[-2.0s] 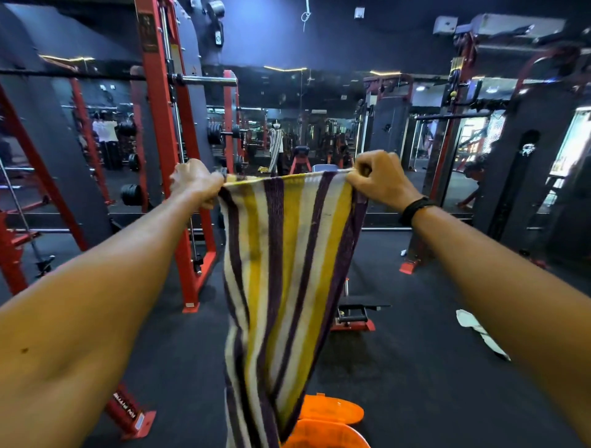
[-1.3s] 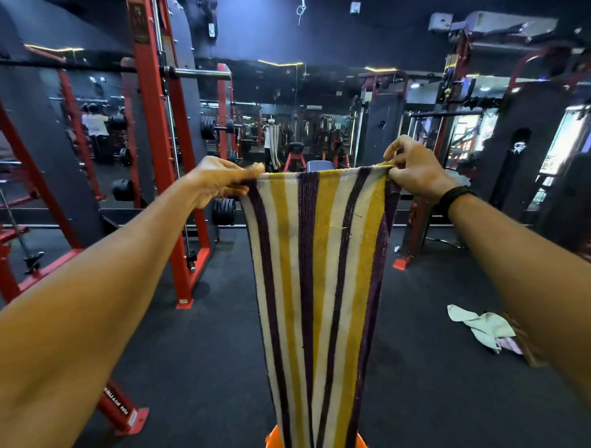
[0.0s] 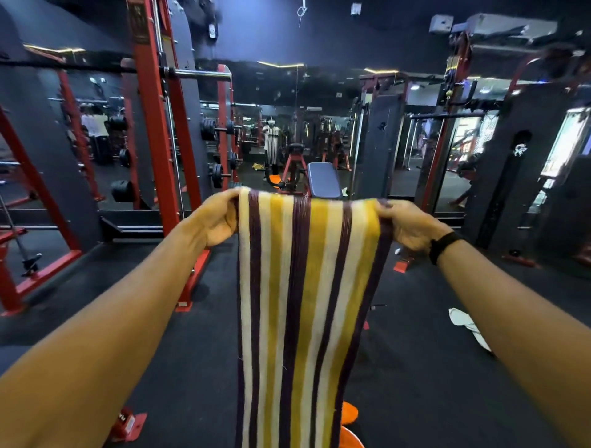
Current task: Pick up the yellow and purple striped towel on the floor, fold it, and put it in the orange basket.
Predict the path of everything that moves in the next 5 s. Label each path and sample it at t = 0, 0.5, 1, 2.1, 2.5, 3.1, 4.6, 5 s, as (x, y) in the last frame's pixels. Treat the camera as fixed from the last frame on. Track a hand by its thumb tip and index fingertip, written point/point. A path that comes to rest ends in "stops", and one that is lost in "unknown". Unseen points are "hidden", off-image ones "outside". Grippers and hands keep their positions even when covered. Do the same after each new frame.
yellow and purple striped towel: (303, 309) (307, 310) (283, 334) (309, 299) (304, 296) (309, 328) (307, 282) (308, 276)
left hand: (253, 187)/(266, 205) (266, 250)/(277, 241) (260, 239)/(264, 245) (241, 209)/(248, 205) (240, 190)/(249, 188) (256, 225)/(246, 216) (260, 226)/(252, 226) (252, 227)/(245, 217)
right hand: (370, 206)/(359, 208) (373, 233)/(361, 229) (359, 256)/(354, 257) (357, 219)/(352, 218) (377, 191)/(373, 194) (384, 244)/(386, 226) (369, 231)/(370, 228) (378, 241)/(372, 225)

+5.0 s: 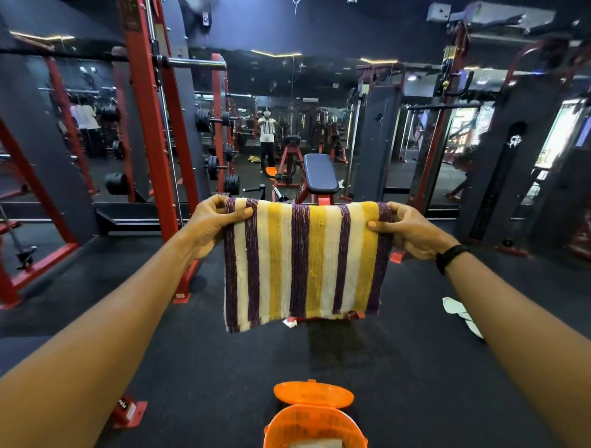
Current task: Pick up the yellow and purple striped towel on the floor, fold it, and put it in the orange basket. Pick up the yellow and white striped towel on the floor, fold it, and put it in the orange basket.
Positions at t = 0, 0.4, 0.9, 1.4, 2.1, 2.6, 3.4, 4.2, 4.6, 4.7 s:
yellow and purple striped towel: (305, 261) (317, 289) (327, 284) (349, 271) (386, 311) (353, 381) outside (314, 374) hidden hidden
left hand: (250, 214)/(243, 204) (289, 214)/(282, 214) (325, 205)/(308, 188) (314, 195)/(304, 203) (273, 269)/(264, 271) (275, 358)/(265, 354) (272, 430)/(268, 425) (283, 263)/(275, 260) (265, 204)/(255, 201) (253, 199)/(242, 196)
right hand: (373, 227)/(368, 212) (331, 225)/(341, 215) (323, 238)/(325, 210) (353, 286)/(340, 265) (365, 291)/(368, 289) (348, 373)/(355, 370) (334, 445)/(334, 432) (336, 257)/(342, 250) (333, 199)/(341, 194) (322, 191)/(330, 187)

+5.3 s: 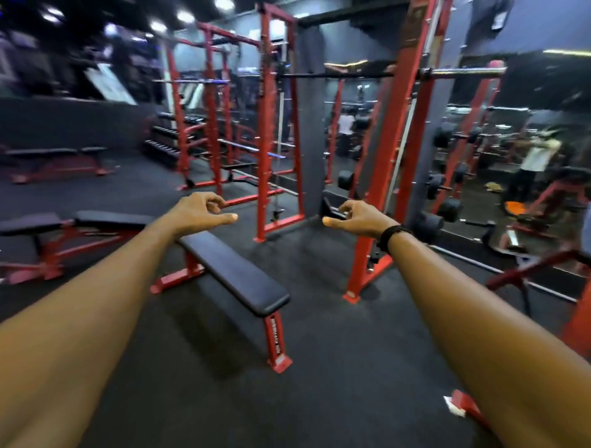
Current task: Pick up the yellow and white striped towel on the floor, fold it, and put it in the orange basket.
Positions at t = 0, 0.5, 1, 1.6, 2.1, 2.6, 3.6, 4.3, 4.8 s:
left hand: (236, 219)/(226, 209) outside outside outside outside unknown
right hand: (323, 221)/(339, 216) (118, 206)/(146, 198) (14, 208)/(42, 203) outside outside unknown

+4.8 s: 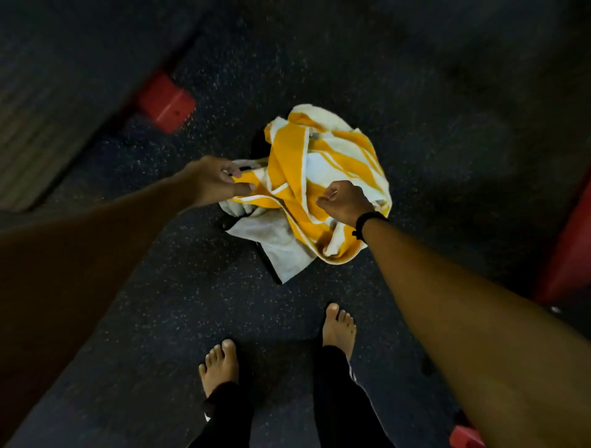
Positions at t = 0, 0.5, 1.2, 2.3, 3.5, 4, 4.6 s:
left hand: (255, 188)/(244, 178) (220, 163)/(209, 153) unknown
right hand: (314, 201)/(324, 200) (334, 129)/(335, 129) unknown

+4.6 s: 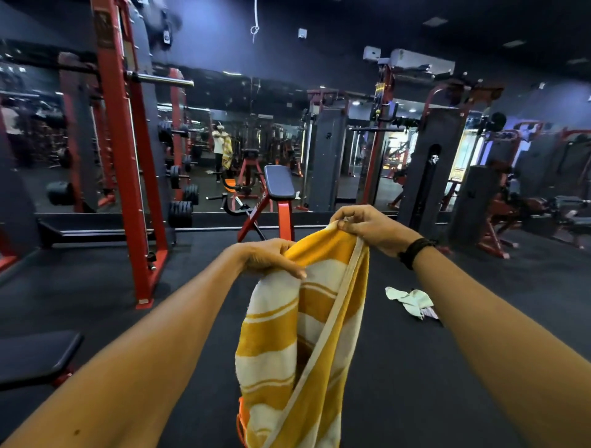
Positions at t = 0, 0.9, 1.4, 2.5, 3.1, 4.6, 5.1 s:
yellow and white striped towel: (300, 342) (342, 281) (329, 274) (328, 285) (322, 277) (328, 283) (321, 276)
left hand: (302, 275)/(307, 264) (346, 212)/(346, 199) (323, 193)/(318, 196) (295, 214)/(300, 217) (308, 189)/(311, 194) (272, 201)/(273, 200) (278, 198)/(271, 195)
right hand: (336, 222)/(330, 229) (346, 210)/(335, 211) (340, 190)/(324, 193) (346, 185)/(350, 186) (334, 219)/(327, 216) (360, 213)/(364, 207) (362, 198)/(361, 197)

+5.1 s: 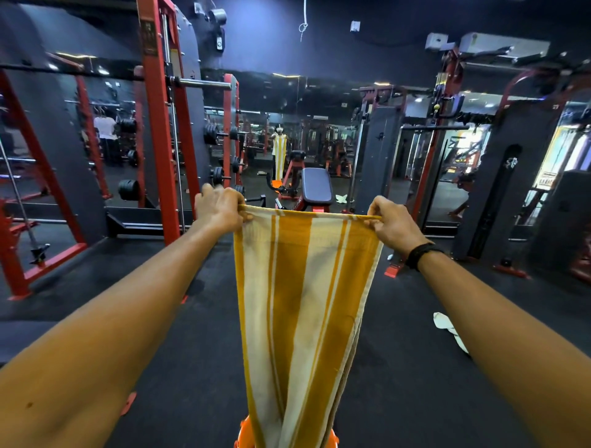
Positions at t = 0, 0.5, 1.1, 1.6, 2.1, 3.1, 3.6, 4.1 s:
yellow and white striped towel: (300, 323) (302, 323) (304, 349) (311, 296) (306, 293) (297, 322) (293, 297) (305, 285)
left hand: (254, 213)/(245, 210) (255, 206)/(246, 212) (256, 267)/(247, 267) (277, 242)/(271, 238) (265, 223)/(263, 226) (263, 224)/(260, 226) (260, 194)/(255, 197) (249, 187)/(248, 183)
right hand: (371, 218)/(369, 217) (375, 211)/(373, 209) (376, 265)/(375, 265) (357, 251)/(356, 236) (368, 228)/(356, 217) (360, 237)/(357, 233) (360, 220)/(358, 219) (376, 197)/(373, 195)

